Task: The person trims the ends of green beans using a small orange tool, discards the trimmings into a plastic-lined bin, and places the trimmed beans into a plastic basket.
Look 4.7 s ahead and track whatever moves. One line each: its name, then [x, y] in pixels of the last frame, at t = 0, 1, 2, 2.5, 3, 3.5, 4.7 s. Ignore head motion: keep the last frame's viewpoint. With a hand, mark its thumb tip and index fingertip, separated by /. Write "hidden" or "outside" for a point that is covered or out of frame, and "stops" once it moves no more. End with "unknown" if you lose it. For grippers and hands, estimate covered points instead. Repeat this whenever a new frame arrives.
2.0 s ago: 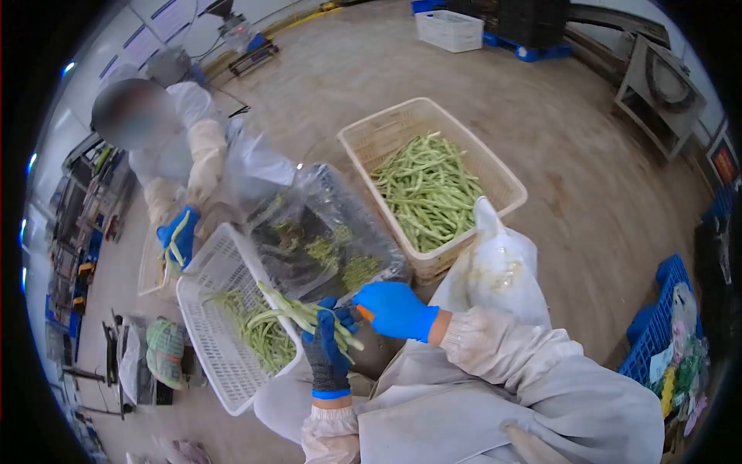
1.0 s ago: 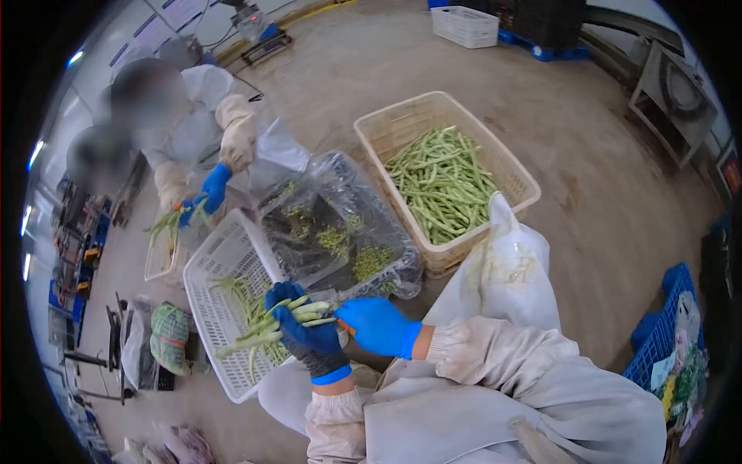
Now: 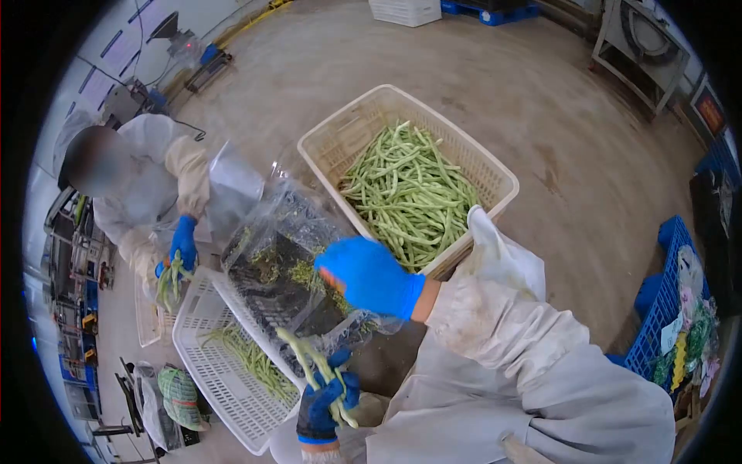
small orange-handled knife: [329, 277] [361, 256] [388, 235] [402, 223] [326, 337] [329, 338] [324, 333]
bunch of green beans: hidden hidden hidden hidden [258, 374] [248, 358] [195, 379]
left hand: [332, 384]/[332, 356] [286, 275]/[274, 258] [250, 366]/[242, 357] [248, 404]/[240, 391] [275, 388]/[266, 389] [271, 364]/[254, 358] [195, 374]/[192, 362]
right hand: [334, 276]/[329, 270] [362, 257]/[353, 249] [434, 212]/[423, 217] [396, 229]/[389, 230] [323, 336]/[318, 330] [328, 338]/[322, 331] [318, 334]/[314, 327]

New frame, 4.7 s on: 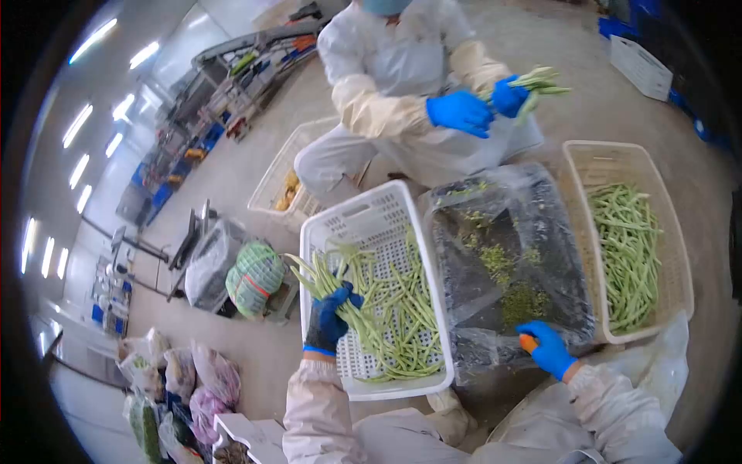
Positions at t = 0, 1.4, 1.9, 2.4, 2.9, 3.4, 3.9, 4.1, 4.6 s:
small orange-handled knife: [527, 342] [578, 385] [560, 400] [584, 382] [554, 403] [564, 395] [560, 428] [579, 438] [539, 424]
bunch of green beans: [337, 298] [520, 445] [504, 445] [510, 440] [514, 439] [512, 441] [504, 437] [498, 435] [508, 437]
left hand: [344, 294]/[344, 276] [528, 443]/[536, 393] [518, 446]/[521, 397] [526, 437]/[528, 409] [528, 437]/[531, 409] [528, 441]/[529, 405] [515, 430]/[523, 404] [508, 427]/[516, 398] [529, 432]/[526, 411]
right hand: [522, 340]/[520, 331] [578, 385]/[574, 372] [557, 401]/[546, 389] [581, 376]/[578, 359] [559, 395]/[552, 389] [569, 393]/[555, 387] [559, 424]/[548, 416] [575, 443]/[553, 438] [537, 421]/[521, 412]

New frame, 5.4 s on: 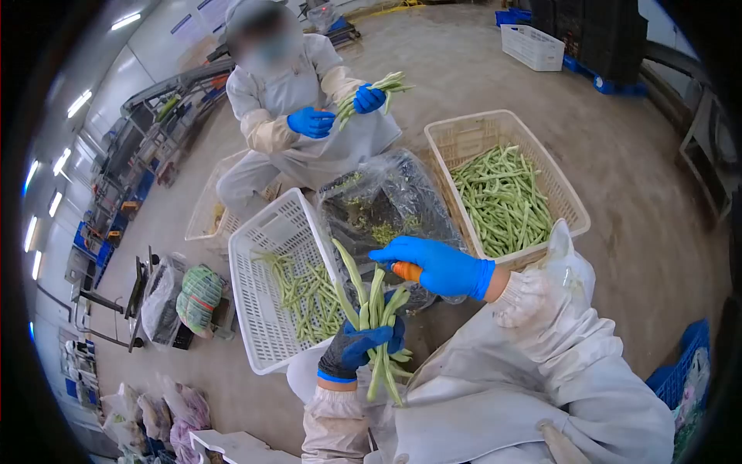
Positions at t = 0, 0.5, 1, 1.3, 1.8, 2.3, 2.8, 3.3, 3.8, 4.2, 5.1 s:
small orange-handled knife: [405, 270] [417, 235] [429, 202] [365, 270] [417, 252] [452, 212] [406, 284] [464, 185] [400, 316] [424, 274] [411, 283]
bunch of green beans: [374, 328] [369, 332] [351, 348] [360, 352] [375, 333] [383, 326] [384, 322] [357, 312] [325, 297] [320, 305] [336, 300]
left hand: [389, 329]/[394, 301] [379, 351]/[405, 311] [351, 386]/[395, 353] [357, 385]/[403, 353] [388, 355]/[402, 327] [403, 339]/[406, 323] [400, 337]/[401, 319] [374, 313]/[376, 305] [334, 285]/[322, 282] [318, 289]/[306, 286] [324, 288]/[316, 285]
right hand: [396, 272]/[374, 259] [398, 286]/[385, 278] [422, 201]/[409, 183] [361, 265]/[322, 252] [421, 256]/[408, 253] [448, 211]/[441, 200] [407, 284]/[384, 281] [450, 197]/[445, 183] [396, 317]/[387, 307] [414, 276]/[409, 270] [407, 285]/[403, 283]

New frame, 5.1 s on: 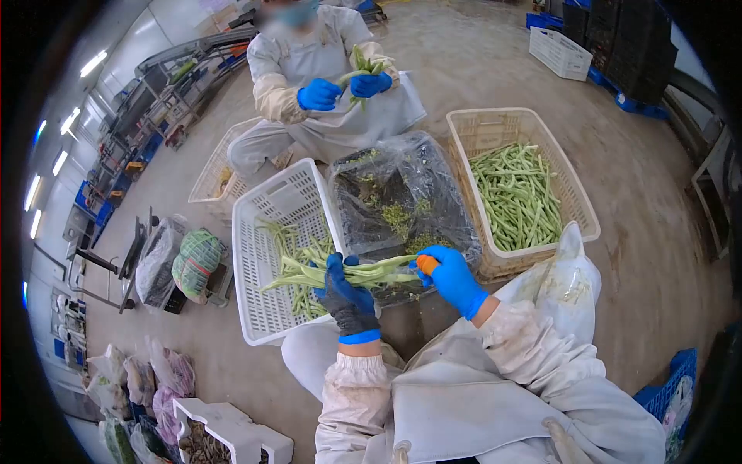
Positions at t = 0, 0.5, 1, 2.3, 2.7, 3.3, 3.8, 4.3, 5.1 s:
small orange-handled knife: [425, 264] [409, 261] [463, 225] [444, 235] [426, 287] [465, 257] [421, 292] [478, 215] [381, 286]
bunch of green beans: [345, 274] [345, 275] [331, 270] [350, 290] [349, 295] [332, 289] [339, 287] [334, 280] [355, 271]
left hand: [335, 259]/[326, 256] [316, 262]/[323, 262] [301, 261]/[308, 258] [316, 272]/[316, 243] [319, 278]/[326, 247] [301, 275]/[306, 248] [305, 277]/[311, 262] [298, 280]/[308, 273] [322, 274]/[337, 263]
right hand: [422, 265]/[417, 263] [407, 259]/[393, 237] [453, 231]/[449, 220] [441, 227]/[437, 210] [421, 287]/[411, 275] [457, 251]/[452, 235] [416, 293]/[412, 284] [474, 224]/[471, 217] [380, 283]/[378, 278]

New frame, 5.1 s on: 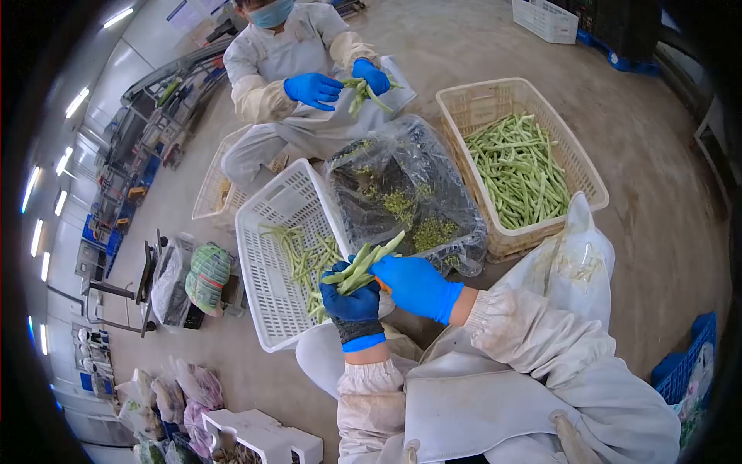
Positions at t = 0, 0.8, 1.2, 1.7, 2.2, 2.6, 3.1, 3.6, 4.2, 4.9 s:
small orange-handled knife: [381, 283] [393, 293] [477, 207] [549, 158] [549, 165] [519, 180] [520, 176] [524, 174] [594, 137] [450, 221]
bunch of green beans: [356, 269] [358, 270] [445, 216] [497, 176] [500, 169] [483, 156] [479, 150] [494, 164] [519, 152] hidden
left hand: [323, 277]/[337, 263] [355, 258]/[363, 245] [436, 202]/[444, 190] [490, 160]/[492, 142] [494, 152]/[495, 137] [499, 152]/[499, 145] [508, 152]/[501, 151] [505, 159]/[508, 159] [506, 127]/[524, 140] [283, 299]/[276, 284]
right hand: [380, 280]/[378, 275] [397, 283]/[383, 257] [478, 209]/[460, 192] [550, 155]/[548, 138] [549, 162]/[542, 151] [521, 179]/[514, 174] [521, 175]/[513, 172] [523, 175]/[518, 171] [592, 131]/[589, 122] [451, 214]/[441, 194]

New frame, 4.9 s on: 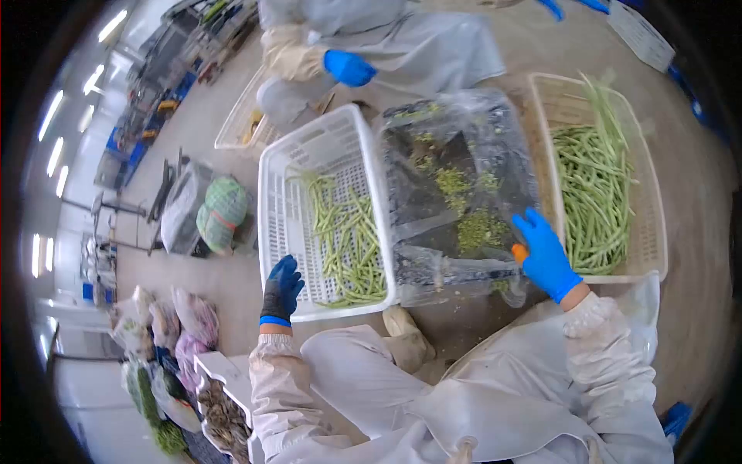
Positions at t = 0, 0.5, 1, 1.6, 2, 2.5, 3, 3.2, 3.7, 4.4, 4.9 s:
small orange-handled knife: [519, 253] [475, 257] [473, 258] [474, 260] [475, 261] [476, 261] [462, 254] [436, 274] [480, 330] [530, 327] [519, 354]
bunch of green beans: hidden [366, 261] [375, 239] [380, 243] [337, 251] [292, 240] [280, 245] [348, 285] [443, 339] [431, 343] [424, 345]
left hand: [299, 275]/[294, 257] [335, 287]/[331, 293] [379, 256]/[358, 259] [388, 250]/[372, 251] [344, 250]/[341, 243] [303, 246]/[295, 235] [280, 235]/[290, 224] [350, 284]/[364, 255] [449, 338]/[463, 314] [445, 366]/[435, 323] [434, 367]/[427, 332]
right hand: [523, 244]/[521, 217] [471, 250]/[474, 247] [471, 255]/[471, 247] [473, 257]/[471, 249] [473, 257]/[473, 251] [473, 257]/[478, 258] [462, 255]/[459, 238] [428, 270]/[421, 241] [474, 338]/[465, 292] [524, 338]/[507, 295] [514, 363]/[497, 345]

